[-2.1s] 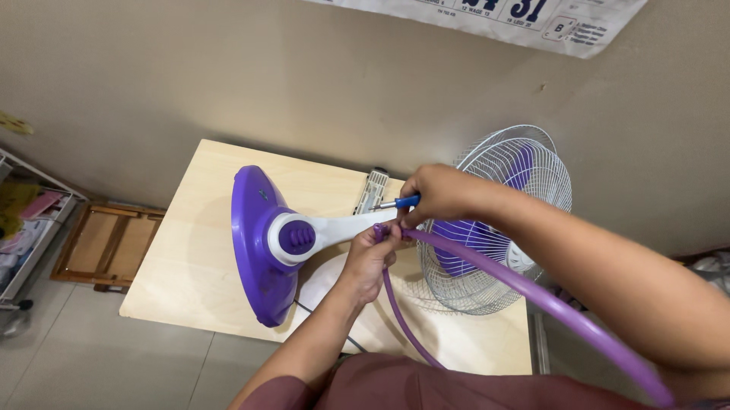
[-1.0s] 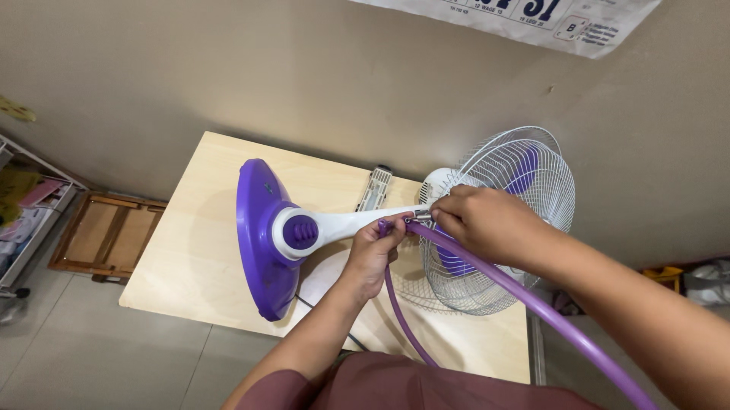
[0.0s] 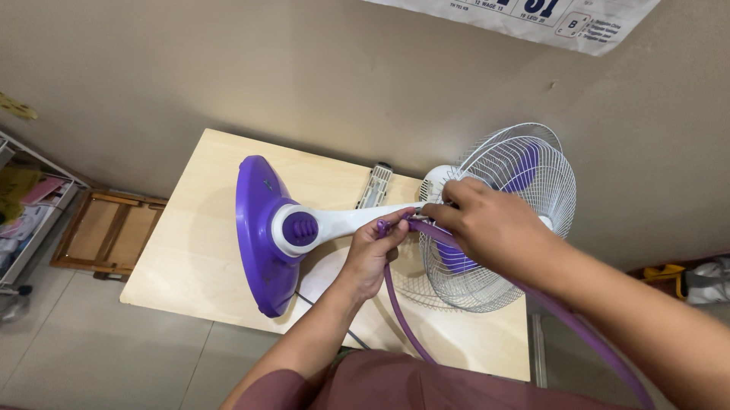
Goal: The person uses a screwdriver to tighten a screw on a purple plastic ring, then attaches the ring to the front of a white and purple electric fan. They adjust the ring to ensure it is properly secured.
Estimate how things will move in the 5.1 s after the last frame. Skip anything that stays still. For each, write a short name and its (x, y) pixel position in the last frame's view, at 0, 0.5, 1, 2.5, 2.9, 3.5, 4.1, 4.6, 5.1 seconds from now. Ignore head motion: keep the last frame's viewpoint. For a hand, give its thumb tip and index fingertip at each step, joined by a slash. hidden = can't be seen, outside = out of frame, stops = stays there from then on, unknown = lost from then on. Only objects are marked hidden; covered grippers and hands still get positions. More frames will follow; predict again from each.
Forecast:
blue-handled screwdriver: (424, 218) (430, 219) (419, 220) (420, 219) (420, 220) (424, 218) (439, 185) (430, 215) (411, 217)
purple plastic ring: (545, 303) (509, 309) (417, 341) (414, 338) (414, 339) (414, 343) (516, 291) (521, 291) (542, 304)
left hand: (406, 225)/(414, 211) (404, 224)/(407, 211) (409, 225)/(415, 211) (403, 220)/(410, 207) (402, 222)/(411, 210) (401, 221)/(408, 210) (399, 221)/(406, 209) (392, 220)/(399, 209) (395, 222)/(400, 210)
right hand: (436, 234)/(427, 209) (436, 232)/(430, 213) (436, 241)/(426, 214) (443, 246)/(431, 211) (438, 243)/(429, 211) (441, 228)/(444, 212) (432, 181)/(422, 190) (420, 226)/(418, 208) (419, 232)/(416, 215)

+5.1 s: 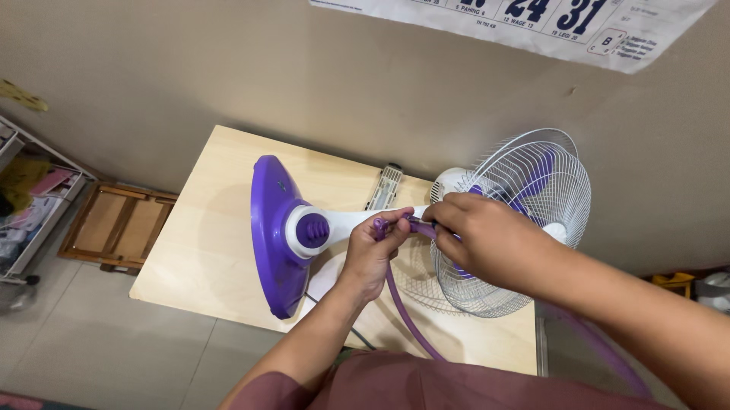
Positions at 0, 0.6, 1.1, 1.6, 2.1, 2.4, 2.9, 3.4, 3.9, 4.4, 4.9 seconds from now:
blue-handled screwdriver: (427, 222) (427, 220) (428, 220) (439, 213) (439, 227) (438, 216) (428, 233) (419, 230) (424, 227) (425, 230) (413, 231)
purple plastic ring: (559, 313) (557, 318) (556, 319) (508, 310) (506, 316) (547, 304) (418, 356) (471, 370) (469, 373) (473, 363) (465, 369)
right hand: (435, 238)/(432, 220) (440, 232)/(433, 213) (439, 229)/(433, 212) (445, 218)/(433, 200) (421, 238)/(426, 225) (449, 220)/(436, 209) (441, 250)/(431, 227) (434, 254)/(429, 229) (438, 241)/(429, 225) (437, 251)/(431, 229) (442, 274)/(429, 229)

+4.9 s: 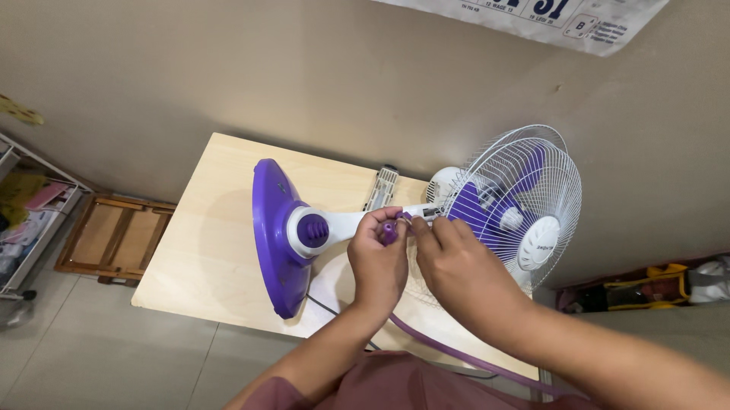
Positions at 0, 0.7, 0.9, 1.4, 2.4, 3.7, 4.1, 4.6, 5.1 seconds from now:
blue-handled screwdriver: (408, 222) (417, 224) (416, 224) (412, 223) (413, 222) (421, 224) (426, 224) (423, 224) (415, 218)
purple plastic ring: (462, 356) (468, 342) (469, 341) (446, 331) (457, 338) (417, 346) (413, 342) (412, 342) (463, 358)
left hand: (405, 220)/(400, 213) (409, 222)/(404, 209) (407, 221)/(402, 207) (405, 220)/(401, 211) (411, 220)/(408, 206) (409, 224)/(408, 209) (415, 225)/(420, 212) (409, 224)/(413, 212) (414, 222)/(415, 207)
right hand: (436, 263)/(423, 220) (438, 261)/(429, 220) (443, 264)/(433, 234) (438, 266)/(427, 222) (434, 261)/(427, 223) (424, 234)/(420, 221) (434, 236)/(431, 218) (429, 238)/(423, 219) (447, 256)/(428, 222)

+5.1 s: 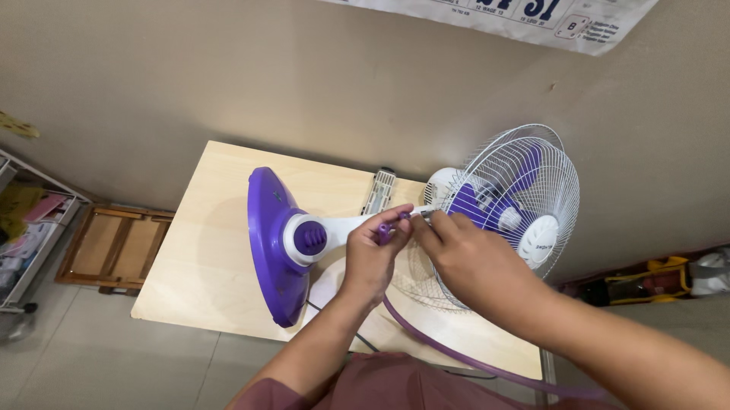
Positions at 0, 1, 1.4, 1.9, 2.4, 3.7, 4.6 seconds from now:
blue-handled screwdriver: (409, 219) (420, 223) (436, 230) (439, 232) (444, 227) (422, 230) (440, 232)
purple plastic ring: (462, 358) (483, 326) (484, 333) (483, 327) stops
left hand: (409, 222)/(411, 207) (410, 225)/(409, 212) (407, 224)/(407, 214) (409, 226)/(408, 213) (410, 224)/(410, 202) (388, 218)/(394, 205) (390, 218)/(391, 200)
right hand: (443, 257)/(423, 223) (430, 236)/(447, 235) (432, 246)/(441, 227) (434, 250)/(440, 222) (433, 238)/(445, 216) (421, 243)/(425, 222) (437, 243)/(433, 222)

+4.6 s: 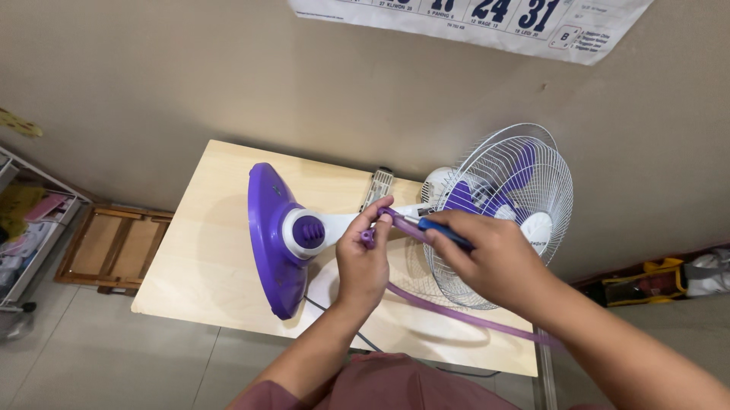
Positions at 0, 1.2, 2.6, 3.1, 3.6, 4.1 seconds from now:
blue-handled screwdriver: (437, 229) (425, 189) (469, 264) (460, 275) (482, 258) (449, 230)
purple plastic ring: (473, 320) (495, 274) (463, 302) (462, 306) (463, 344) (512, 312)
left hand: (388, 216)/(390, 199) (385, 211)/(389, 192) (415, 237)/(413, 212) (413, 238)/(413, 213) (401, 219)/(406, 198) (399, 223)/(407, 202)
right hand: (433, 239)/(430, 219) (428, 188)/(419, 197) (449, 280)/(415, 225) (469, 279)/(423, 226) (452, 279)/(435, 204) (461, 247)/(459, 227)

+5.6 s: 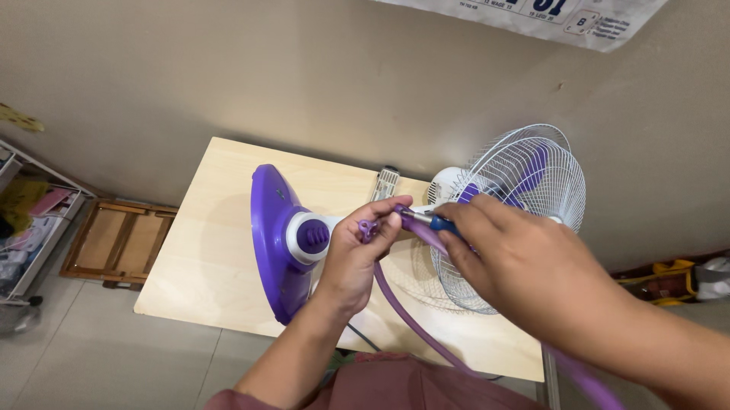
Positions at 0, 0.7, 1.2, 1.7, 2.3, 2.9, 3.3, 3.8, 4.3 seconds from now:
blue-handled screwdriver: (439, 224) (431, 231) (430, 229) (421, 225) (458, 201) (437, 205) (441, 213) (486, 211) (464, 267)
purple plastic ring: (433, 344) (463, 346) (462, 340) (459, 348) (523, 300) (504, 303) (499, 308) (479, 351) (471, 374)
left hand: (398, 217)/(409, 199) (402, 217)/(412, 204) (402, 211)/(415, 201) (404, 214)/(415, 201) (403, 211)/(415, 197) (413, 228)/(410, 224) (418, 231)/(413, 227) (409, 220)/(410, 206) (404, 222)/(405, 214)
right hand: (448, 249)/(450, 218) (447, 263)/(427, 208) (445, 264)/(432, 212) (440, 265)/(424, 211) (443, 211)/(439, 204) (421, 228)/(421, 216) (426, 228)/(434, 226) (459, 222)/(468, 225) (439, 268)/(444, 266)

